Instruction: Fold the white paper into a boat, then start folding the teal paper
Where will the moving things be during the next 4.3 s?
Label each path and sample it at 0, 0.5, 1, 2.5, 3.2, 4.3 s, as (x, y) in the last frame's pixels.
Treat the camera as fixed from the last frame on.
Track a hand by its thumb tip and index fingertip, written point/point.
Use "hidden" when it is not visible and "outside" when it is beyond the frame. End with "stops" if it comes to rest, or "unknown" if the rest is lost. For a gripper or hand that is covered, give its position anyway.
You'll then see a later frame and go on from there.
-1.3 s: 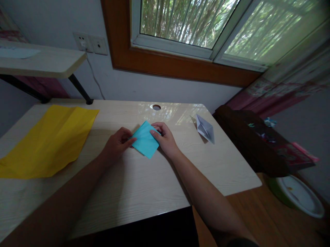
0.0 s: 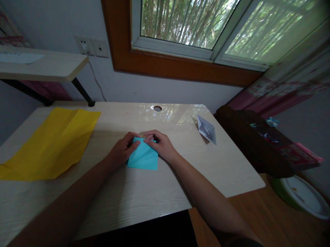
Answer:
teal folded paper: (143, 154) (142, 154) (141, 149) (142, 144) (138, 144) (137, 143)
left hand: (139, 143)/(140, 139) (139, 142)/(138, 138) (134, 135)/(134, 134) (138, 139)/(130, 135) (135, 135)/(135, 138) (127, 130)/(129, 136)

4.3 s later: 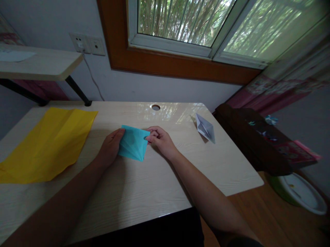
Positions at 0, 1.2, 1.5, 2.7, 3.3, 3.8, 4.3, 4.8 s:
teal folded paper: (134, 143) (135, 143) (135, 141) (133, 134) (133, 133) (136, 144) (143, 140) (143, 138)
left hand: (124, 130)/(127, 136) (129, 132)/(128, 141) (128, 131)/(125, 142) (121, 127)/(122, 132) (121, 126)/(124, 133) (136, 140)/(135, 142) (136, 138)/(135, 142) (133, 135)/(134, 129)
right hand: (146, 138)/(147, 132) (140, 148)/(140, 145) (140, 151)/(137, 140) (146, 134)/(144, 141) (146, 135)/(145, 141) (142, 143)/(144, 138) (148, 134)/(150, 133) (149, 135)/(152, 126)

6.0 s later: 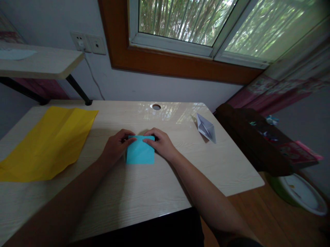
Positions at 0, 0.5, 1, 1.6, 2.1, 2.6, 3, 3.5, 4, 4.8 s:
left hand: (136, 139)/(133, 136) (138, 142)/(136, 134) (136, 138)/(134, 132) (135, 137)/(133, 130) (138, 143)/(138, 145) (134, 137)/(132, 139) (135, 137)/(132, 140) (135, 141)/(132, 142) (136, 145)/(138, 138) (136, 143)/(133, 136)
right hand: (145, 140)/(144, 137) (147, 135)/(148, 133) (149, 133)/(151, 128) (152, 130)/(155, 124) (147, 137)/(149, 130) (145, 139)/(147, 129) (147, 137)/(150, 129) (148, 138)/(151, 131) (145, 143)/(147, 135) (152, 132)/(155, 128)

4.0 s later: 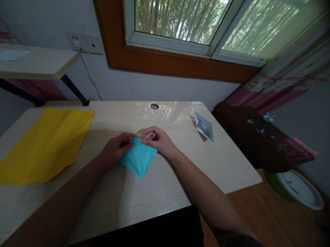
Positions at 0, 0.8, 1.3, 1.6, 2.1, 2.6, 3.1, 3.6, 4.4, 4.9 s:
teal folded paper: (139, 156) (144, 149) (147, 151) (146, 148) (140, 135) (138, 144) (139, 143) (139, 141) (138, 139) (138, 147)
left hand: (134, 145)/(136, 138) (134, 143)/(131, 136) (138, 149)/(142, 141) (137, 147)/(141, 140) (133, 139)/(134, 130) (136, 147)/(139, 142) (137, 146)/(140, 143) (138, 146)/(140, 142) (137, 144)/(136, 132) (135, 140)/(136, 132)
right hand: (143, 143)/(145, 134) (150, 132)/(153, 127) (148, 132)/(151, 127) (148, 133)/(151, 124) (146, 135)/(149, 128) unknown

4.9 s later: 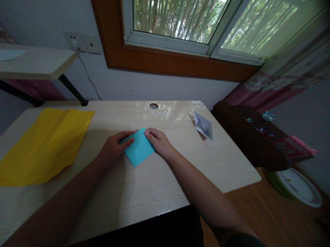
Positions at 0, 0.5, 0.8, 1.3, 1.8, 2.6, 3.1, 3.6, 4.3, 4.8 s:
teal folded paper: (138, 147) (139, 150) (139, 150) (138, 153) (135, 151) (136, 154) (137, 153) (138, 151) (136, 131) (137, 128)
left hand: (135, 139)/(135, 132) (135, 140)/(139, 132) (135, 140)/(139, 132) (135, 140)/(138, 132) (133, 137)/(134, 132) (135, 139)/(137, 134) (136, 140)/(137, 133) (137, 142)/(136, 136) (125, 133)/(124, 130) (131, 134)/(123, 121)
right hand: (145, 133)/(144, 137) (143, 134)/(140, 137) (142, 135)/(138, 136) (140, 135)/(135, 136) (137, 138)/(137, 141) (138, 136)/(137, 141) (139, 136)/(139, 140) (139, 138)/(140, 138) (148, 134)/(142, 136) (149, 134)/(142, 137)

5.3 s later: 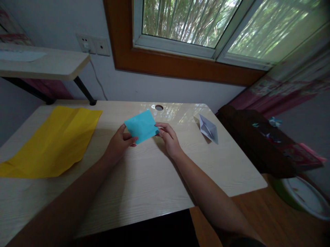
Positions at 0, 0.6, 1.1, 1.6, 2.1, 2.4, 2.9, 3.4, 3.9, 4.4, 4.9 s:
teal folded paper: (141, 127) (143, 138) (140, 134) (140, 132) (137, 133) (138, 135) (137, 135) (131, 130) (140, 146) (144, 143) (146, 148)
left hand: (139, 137)/(133, 125) (137, 135)/(137, 139) (132, 129)/(130, 136) (139, 137)/(137, 136) (133, 132)/(133, 135) (130, 130)/(129, 133) (129, 129)/(128, 131) (122, 126)/(122, 128) (136, 135)/(135, 127) (130, 129)/(136, 129) (140, 142)/(141, 136)
right hand: (158, 131)/(155, 127) (146, 142)/(146, 139) (152, 135)/(152, 134) (153, 134)/(153, 134) (148, 140)/(146, 141) (147, 143)/(146, 145) (146, 146)/(146, 145) (151, 139)/(149, 136) (151, 138)/(148, 133) (153, 135)/(152, 139) (151, 136)/(153, 141)

